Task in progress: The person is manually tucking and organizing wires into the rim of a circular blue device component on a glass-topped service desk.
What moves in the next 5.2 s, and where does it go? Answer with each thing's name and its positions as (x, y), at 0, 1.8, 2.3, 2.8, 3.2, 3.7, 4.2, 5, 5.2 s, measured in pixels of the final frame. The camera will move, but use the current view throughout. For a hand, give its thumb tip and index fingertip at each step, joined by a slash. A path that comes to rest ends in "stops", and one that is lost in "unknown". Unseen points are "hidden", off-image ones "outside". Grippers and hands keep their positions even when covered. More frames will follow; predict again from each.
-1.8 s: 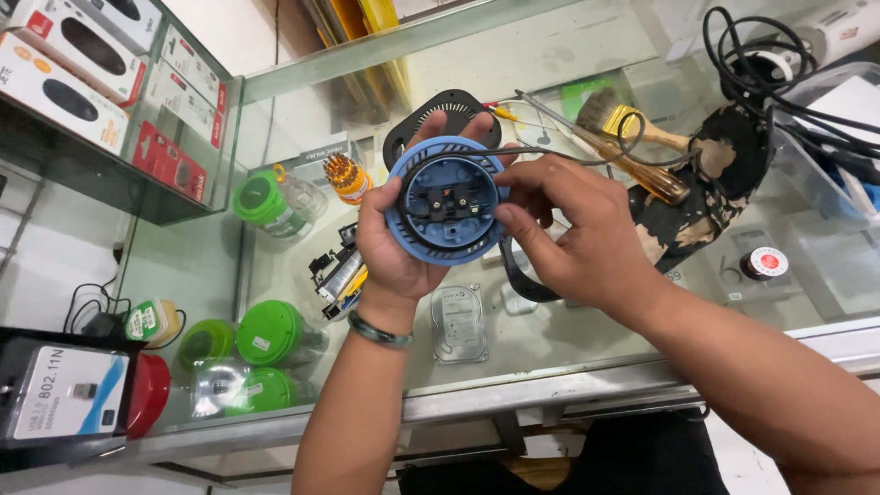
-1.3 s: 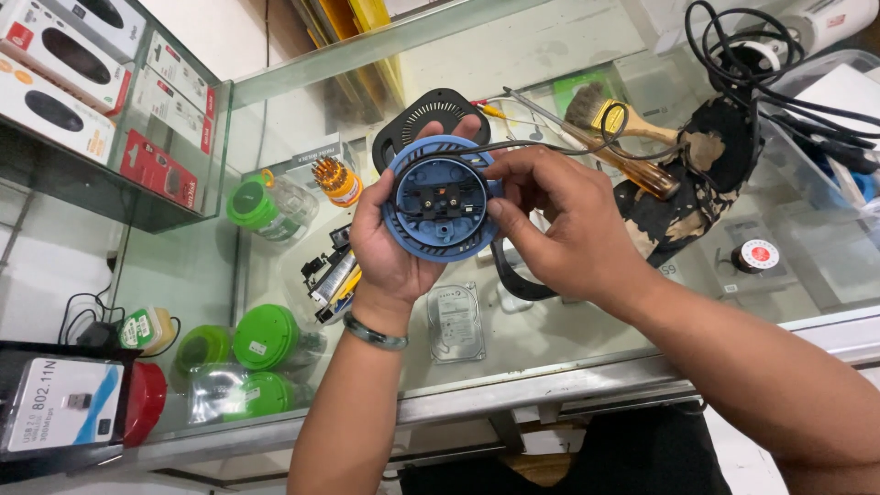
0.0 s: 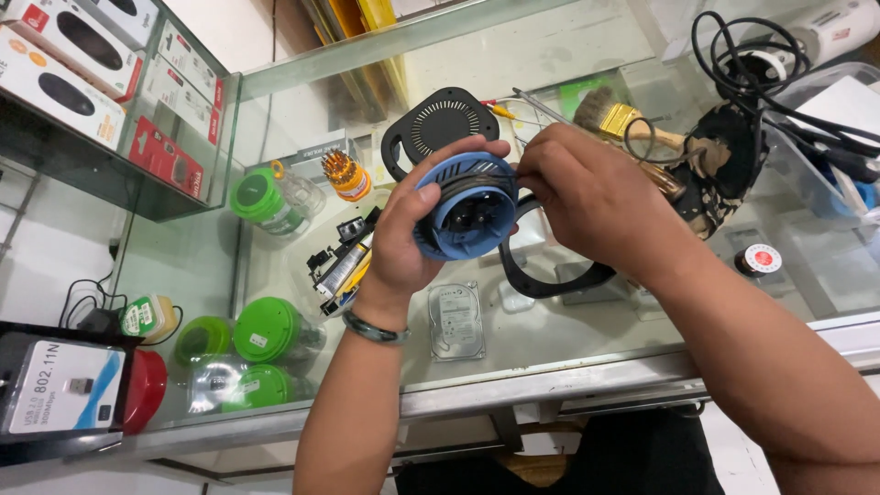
blue round cable reel: (466, 206) (231, 197) (267, 185) (298, 174) (351, 179) (435, 186) (463, 208) (484, 234) (473, 220)
black power cord: (635, 144) hidden hidden (601, 111) (625, 115) (640, 128) (643, 128) (640, 129) (635, 126)
left hand: (438, 189)/(484, 142) (159, 222)/(228, 173) (180, 190)/(234, 167) (233, 179)/(255, 155) (281, 178)/(309, 148) (418, 134)/(413, 144) (463, 184)/(475, 142) (470, 208)/(515, 213) (478, 192)/(502, 172)

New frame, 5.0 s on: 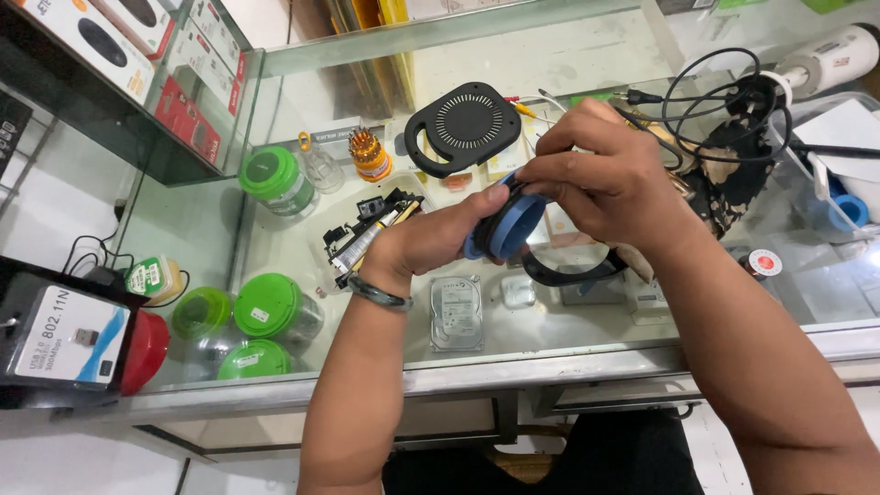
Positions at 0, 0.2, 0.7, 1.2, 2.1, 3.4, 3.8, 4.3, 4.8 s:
blue round cable reel: (507, 221) (499, 206) (509, 210) (503, 234) (505, 213) (404, 138) (431, 146) (516, 196) (520, 199)
black power cord: (681, 124) (679, 119) (675, 120) (680, 122) (694, 113) (686, 121) (667, 135) (712, 129) (688, 129)
left hand: (500, 193)/(537, 205) (512, 177)/(528, 165) (511, 169)/(525, 179) (481, 200)/(548, 238) (474, 158)/(552, 176) (359, 125)/(378, 77) (473, 142)/(389, 86) (504, 179)/(537, 150) (527, 224)/(543, 150)
right hand: (520, 177)/(522, 178) (525, 186)/(526, 187) (527, 165)/(527, 166) (545, 164)/(557, 192) (557, 149)/(555, 172) (493, 189)/(496, 190) (485, 216)/(494, 215) (545, 143)/(574, 156) (546, 119)/(557, 136)

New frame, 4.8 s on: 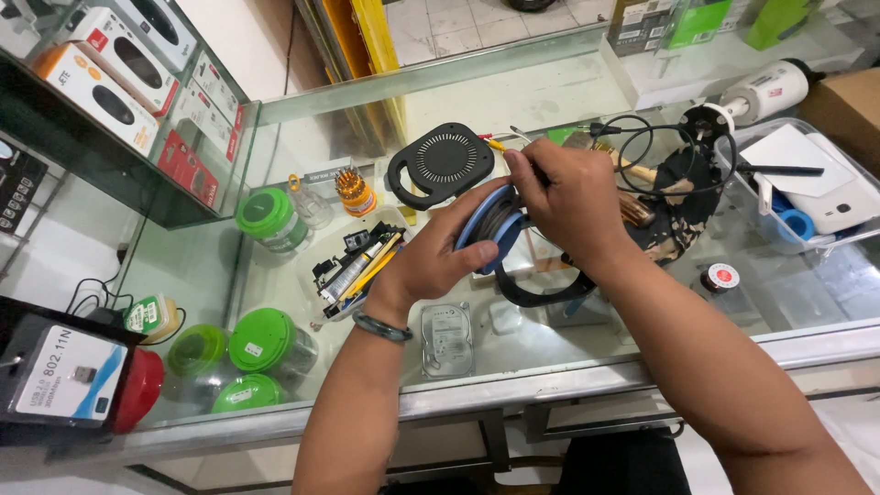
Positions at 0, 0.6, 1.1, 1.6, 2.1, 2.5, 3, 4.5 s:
blue round cable reel: (491, 227) (472, 204) (418, 177) (440, 189) (428, 192) (385, 175) (490, 217) (470, 201)
black power cord: (635, 158) (634, 161) (609, 167) (617, 169) (614, 169) (618, 169) (654, 167) (620, 178)
left hand: (497, 249)/(510, 182) (467, 199)/(480, 141) (406, 169)/(399, 128) (418, 190)/(432, 124) (413, 199)/(414, 131) (399, 180)/(341, 131) (469, 220)/(496, 150) (433, 193)/(458, 136)
right hand: (510, 155)/(522, 169) (502, 182)/(511, 184) (510, 237)/(513, 237) (476, 213)/(475, 206) (493, 209)/(481, 207) (468, 302)/(471, 283) (513, 169)/(523, 176) (509, 157)/(508, 160)

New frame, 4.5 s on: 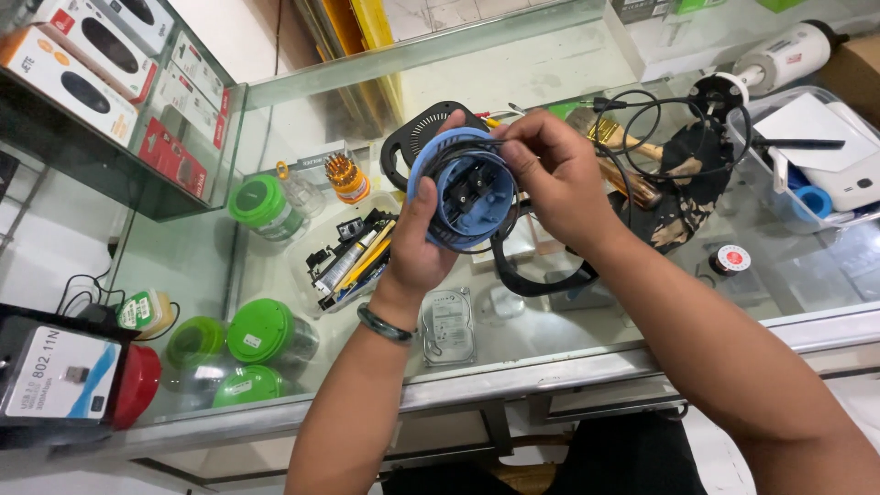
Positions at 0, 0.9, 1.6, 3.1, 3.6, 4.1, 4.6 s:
blue round cable reel: (465, 190) (455, 192) (453, 198) (490, 213) (466, 183) (480, 184) (464, 182)
black power cord: (626, 162) (617, 162) (653, 143) (648, 148) (651, 146) (627, 145) (609, 154)
left hand: (425, 182)/(451, 120) (395, 185)/(443, 119) (400, 186)/(438, 128) (485, 212)/(513, 175) (433, 190)/(445, 121) (478, 208)/(466, 127) (410, 185)/(446, 123)
right hand: (506, 142)/(505, 145) (500, 161)/(498, 159) (507, 145)/(511, 148) (498, 175)/(496, 168) (503, 144)/(496, 142) (510, 143)/(497, 140) (467, 193)/(465, 134)

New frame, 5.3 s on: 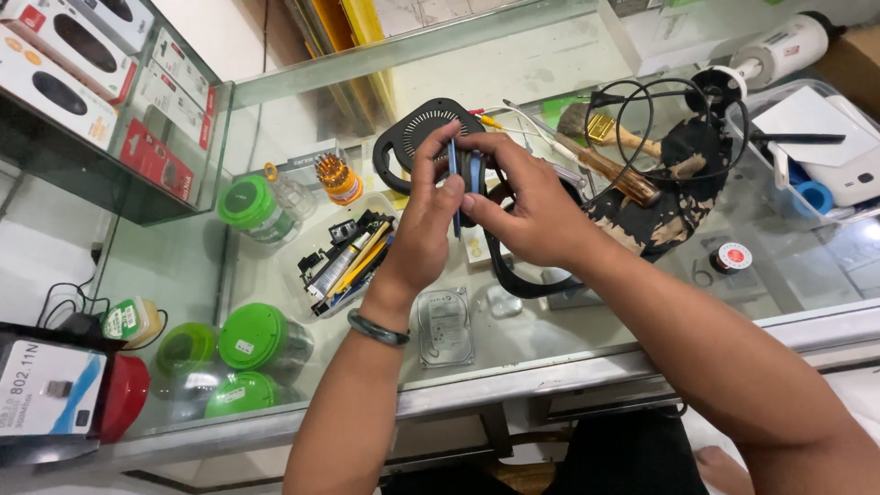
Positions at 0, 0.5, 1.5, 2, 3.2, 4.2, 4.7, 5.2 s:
blue round cable reel: (465, 179) (457, 178) (475, 171) (459, 181) (440, 176) (419, 173) (421, 179) (415, 185)
black power cord: (633, 148) (631, 144) (624, 149) (623, 148) (616, 157) (573, 186) stops
left hand: (450, 178)/(453, 124) (476, 191)/(463, 135) (489, 210)/(454, 121) (448, 205)/(446, 113) (377, 159)/(436, 107) (366, 177)/(405, 119) (372, 183)/(413, 136) (372, 195)/(407, 149)
right hand: (464, 198)/(460, 141) (496, 191)/(458, 155) (493, 153)/(490, 125) (494, 159)/(494, 147) (519, 173)/(485, 126) (461, 241)/(452, 186) (459, 238)/(453, 185) (458, 251)/(451, 203)

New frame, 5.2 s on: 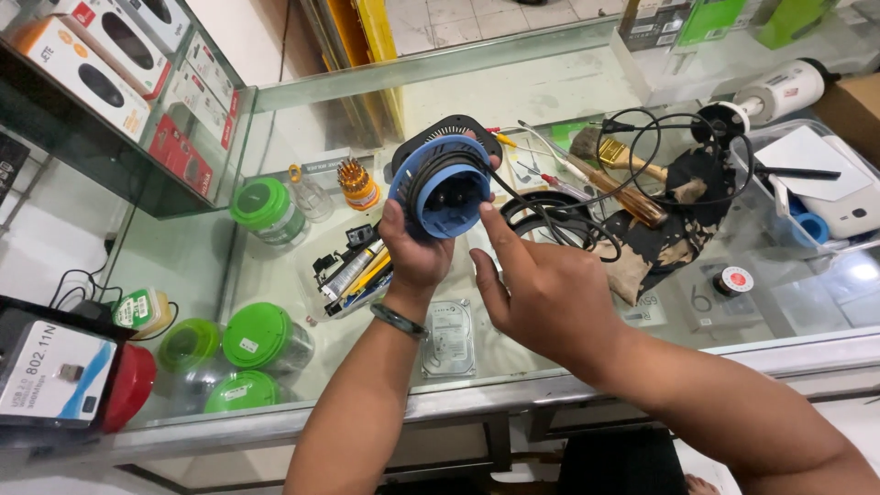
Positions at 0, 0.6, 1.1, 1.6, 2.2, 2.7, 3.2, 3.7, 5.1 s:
blue round cable reel: (443, 190) (464, 185) (468, 194) (475, 195) (472, 193) (490, 165) (481, 171) (480, 179) (475, 155)
black power cord: (594, 202) (605, 195) (604, 196) (610, 197) (629, 178) (557, 258) (551, 259) (614, 182) (637, 174)
left hand: (402, 196)/(438, 156) (407, 171)/(454, 136) (420, 188)/(462, 129) (433, 175)/(467, 130) (371, 154)/(468, 150) (478, 192)/(444, 121) (428, 160)/(465, 132) (447, 166)/(467, 124) (435, 170)/(387, 117)
right hand: (483, 253)/(479, 208) (500, 234)/(491, 196) (512, 259)/(503, 224) (512, 262)/(497, 224) (514, 185)/(509, 165) (524, 167)/(524, 146) (517, 172)/(514, 146) (515, 180)/(504, 172) (525, 163)/(510, 158)

